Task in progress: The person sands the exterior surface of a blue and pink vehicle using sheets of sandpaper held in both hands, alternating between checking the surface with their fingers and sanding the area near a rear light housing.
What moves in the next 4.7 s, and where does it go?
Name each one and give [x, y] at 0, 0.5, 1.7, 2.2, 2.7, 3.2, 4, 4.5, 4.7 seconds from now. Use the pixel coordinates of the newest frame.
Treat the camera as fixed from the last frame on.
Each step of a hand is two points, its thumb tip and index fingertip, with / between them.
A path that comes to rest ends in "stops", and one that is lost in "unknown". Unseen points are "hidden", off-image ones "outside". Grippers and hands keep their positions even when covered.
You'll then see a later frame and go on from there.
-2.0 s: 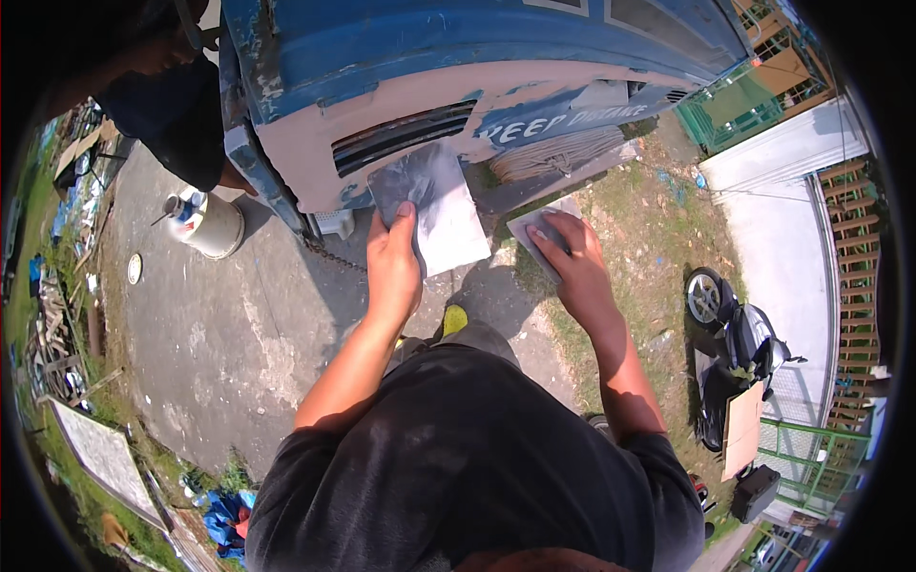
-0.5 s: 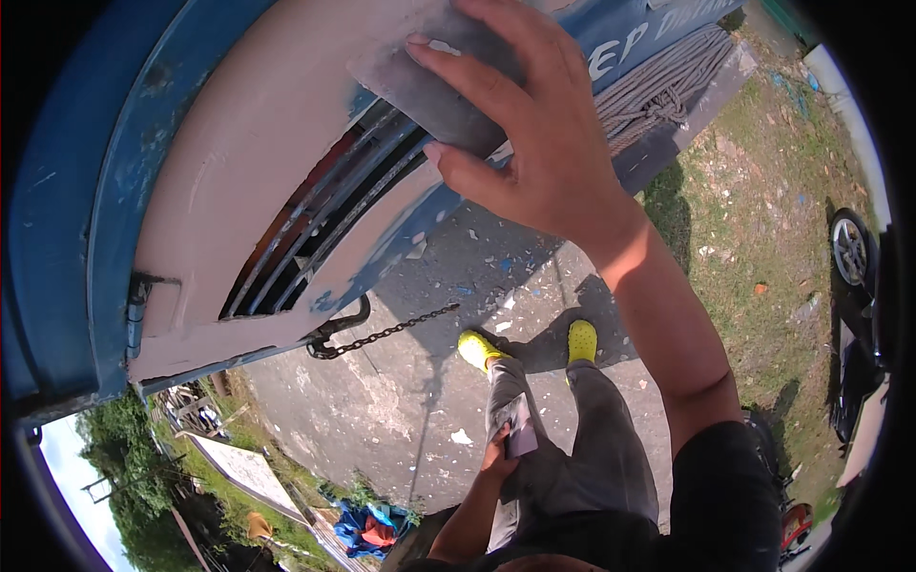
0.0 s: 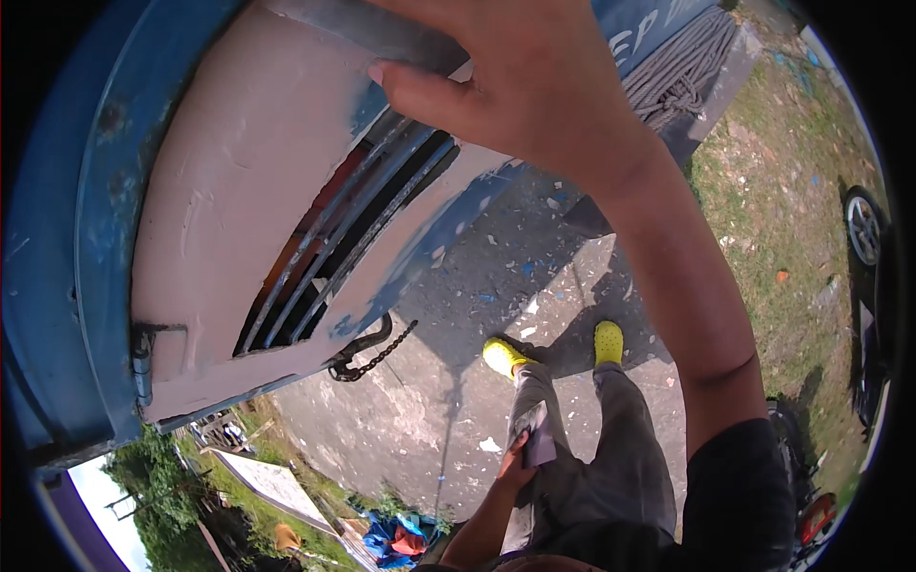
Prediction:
metal putty spreader with pink filler: [537, 435] [537, 432] [539, 434] [535, 441] [539, 439] [512, 451] outside outside outside
metal putty spreader with pink filler: [379, 29] [415, 52] [416, 92] [400, 138] [400, 203] [810, 396] [692, 563] outside [725, 524]
left hand: [536, 443]/[537, 434] [535, 450]/[526, 422] [538, 453]/[529, 426] [525, 434]/[536, 427] [522, 435]/[537, 426] [458, 474]/[480, 421] outside outside outside
right hand: [403, 49]/outside [440, 105]/[390, 38] [419, 150]/[381, 85] [373, 199]/[362, 134] [392, 275]/[370, 213] [851, 422]/[831, 331] [723, 535]/outside unknown

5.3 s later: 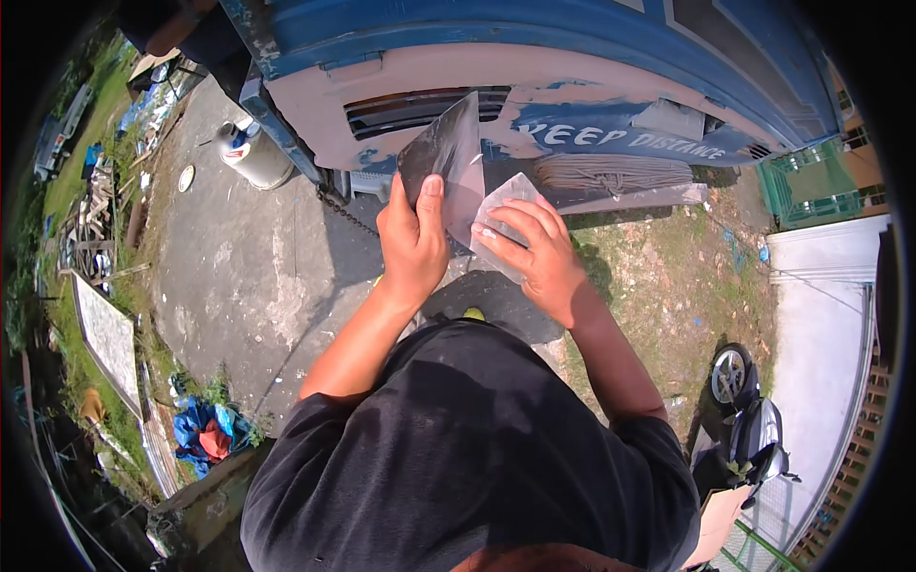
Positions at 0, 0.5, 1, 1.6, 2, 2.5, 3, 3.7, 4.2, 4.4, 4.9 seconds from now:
metal putty spreader with pink filler: [447, 166] [367, 274] [342, 340] [339, 341] [338, 341] [339, 338] [313, 251] [282, 159] [274, 116] [326, 213] [333, 313]
metal putty spreader with pink filler: [510, 225] [444, 201] [375, 102] [365, 97] [376, 109] [376, 109] [368, 160] [336, 222] [362, 200] [388, 172] [383, 93]
left hand: [432, 185]/[434, 167] [353, 267]/[359, 267] [328, 356]/[337, 327] [325, 357]/[333, 330] [328, 356]/[333, 331] [328, 355]/[333, 326] [299, 235]/[316, 239] [267, 157]/[289, 142] [248, 126]/[261, 107] [312, 205]/[319, 197] [331, 313]/[337, 309]
right hand: [529, 258]/[483, 229] [510, 191]/[457, 175] [353, 135]/[350, 105] [351, 112]/[345, 93] [366, 128]/[359, 110] [358, 131]/[354, 111] [342, 193]/[359, 153] [308, 262]/[328, 214] [377, 218]/[383, 186] [383, 192]/[406, 164] [376, 106]/[373, 93]

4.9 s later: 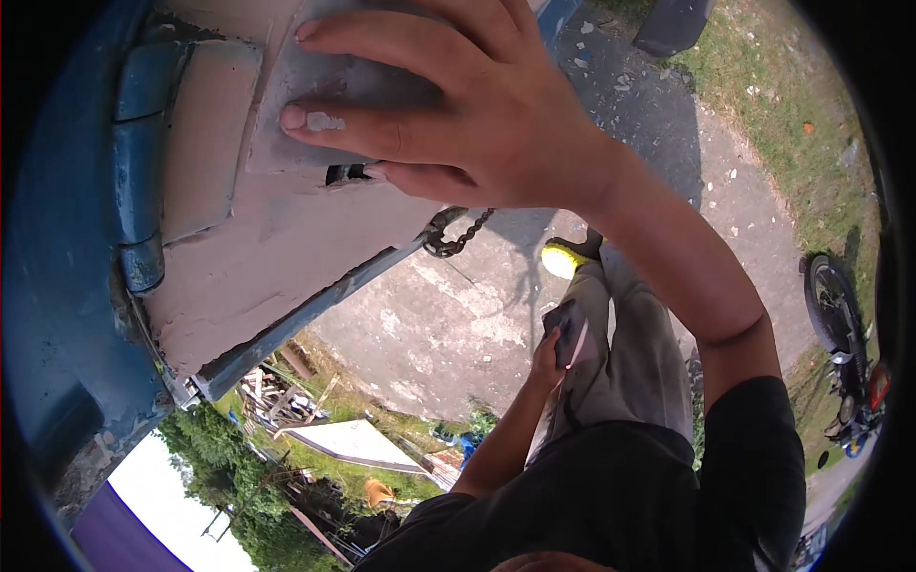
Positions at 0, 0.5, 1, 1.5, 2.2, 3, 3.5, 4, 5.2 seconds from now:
metal putty spreader with pink filler: [567, 335] [566, 335] [566, 336] [569, 335] [562, 343] [511, 336] [598, 470] [399, 425] [519, 239]
metal putty spreader with pink filler: [351, 86] [339, 90] [404, 86] [346, 131] [356, 171] [766, 428] [675, 495] [703, 6] [801, 172]
left hand: [566, 340]/[566, 326] [556, 341]/[560, 333] [557, 339]/[561, 331] [569, 363]/[560, 328] [570, 348]/[566, 326] [477, 348]/[493, 309] [563, 496]/[587, 424] [286, 528]/[276, 369] [455, 298]/[432, 210]
right hand: [376, 120]/[332, 115] [337, 137]/[308, 126] [391, 163]/[357, 151] [345, 217]/[298, 223] [374, 284]/[312, 272] [795, 461]/[800, 377] [669, 488]/[637, 528] [703, 53]/outside [772, 220]/[835, 134]

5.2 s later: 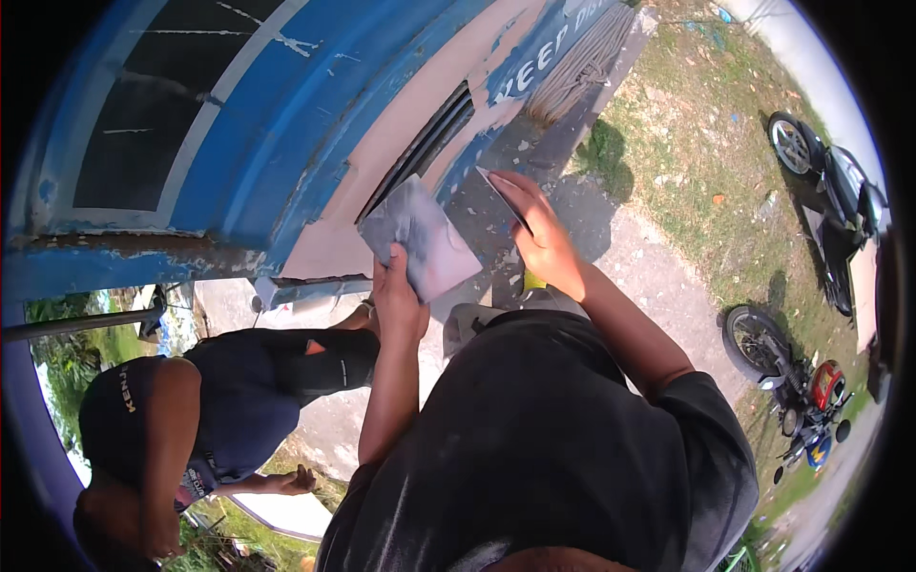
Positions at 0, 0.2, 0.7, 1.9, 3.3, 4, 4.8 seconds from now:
metal putty spreader with pink filler: [419, 239] [453, 213] [414, 200] [422, 265] [486, 360] stops
metal putty spreader with pink filler: [502, 199] [505, 255] [554, 192] [531, 210] [367, 135] [347, 136] [420, 161]
left hand: [397, 246]/[393, 232] [438, 213]/[438, 194] [403, 213]/[394, 192] [410, 269]/[409, 254] [482, 384]/[478, 353] stops
right hand: [512, 222]/[493, 182] [517, 279]/[483, 257] [576, 217]/[533, 195] [556, 221]/[536, 204] [378, 164]/[366, 162] [373, 164]/[362, 163] [422, 185]/[402, 182]

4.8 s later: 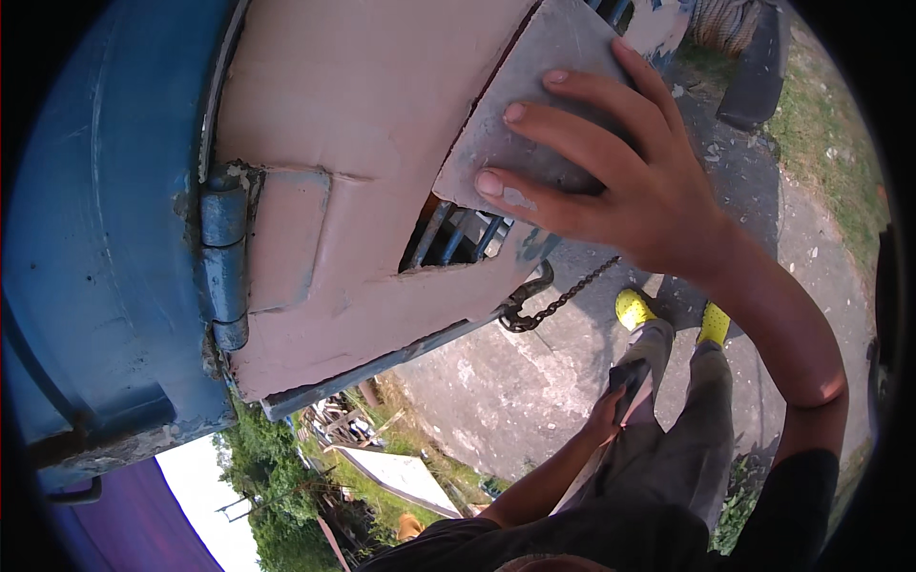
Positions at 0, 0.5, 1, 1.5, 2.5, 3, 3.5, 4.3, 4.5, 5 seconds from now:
metal putty spreader with pink filler: [631, 392] [620, 407] [618, 423] [632, 419] [633, 418] [673, 439] [780, 491] hidden hidden hidden
metal putty spreader with pink filler: [537, 114] outside [464, 246] [509, 49] [496, 112] [482, 383] hidden hidden hidden hidden
left hand: [623, 423]/[624, 383] [621, 412]/[622, 395] [625, 425]/[624, 402] [633, 420]/[632, 406] [628, 420]/[633, 403] [635, 411]/[640, 401] [749, 513]/[779, 438] unknown
right hand: [553, 174]/[495, 177] [575, 25]/outside [488, 288]/[411, 279] [555, 96]/outside [534, 171]/[477, 81] [521, 405]/[458, 392] unknown

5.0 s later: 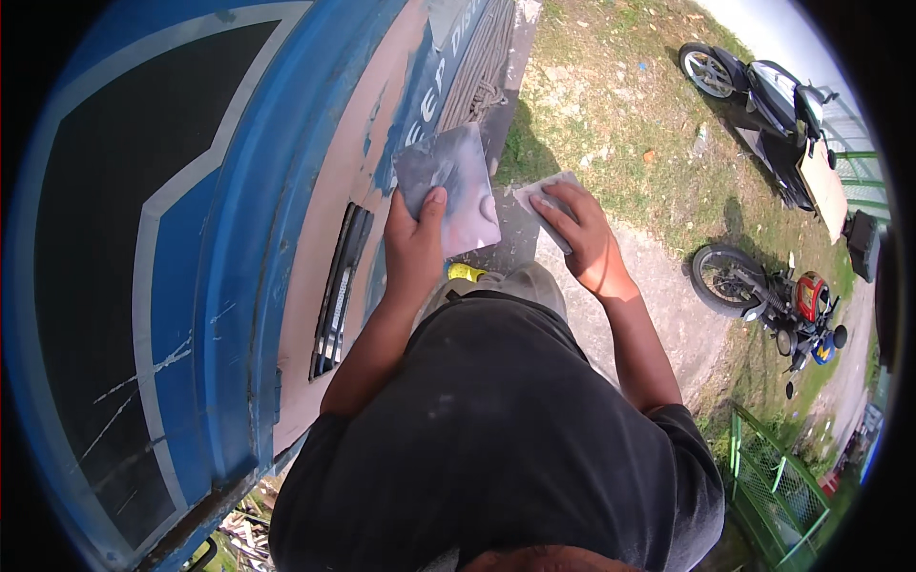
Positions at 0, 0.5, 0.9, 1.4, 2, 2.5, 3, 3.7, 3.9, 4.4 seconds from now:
metal putty spreader with pink filler: [448, 190] [432, 217] [436, 238] [394, 224] [408, 197] [422, 194] [431, 194] [436, 199] [443, 189] [441, 188]
metal putty spreader with pink filler: [548, 209] [523, 194] [491, 162] [441, 27] [432, 41] [431, 41] [430, 37] [424, 31] [413, 64] [413, 74]
left hand: [442, 192]/[436, 175] [423, 225]/[413, 211] [427, 247]/[424, 237] [384, 238]/[373, 219] [398, 211]/[381, 194] [413, 207]/[397, 192] [423, 209]/[407, 196] [429, 213]/[410, 197] [436, 207]/[419, 189] [435, 206]/[417, 189]
right hand: [570, 232]/[534, 202] [523, 218]/[522, 186] [491, 173]/[493, 144] [448, 47]/[438, 17] [443, 67]/[430, 30] [441, 58]/[430, 26] [435, 54]/[427, 21] [431, 56]/[423, 18] [426, 83]/[415, 41] [427, 91]/[414, 49]

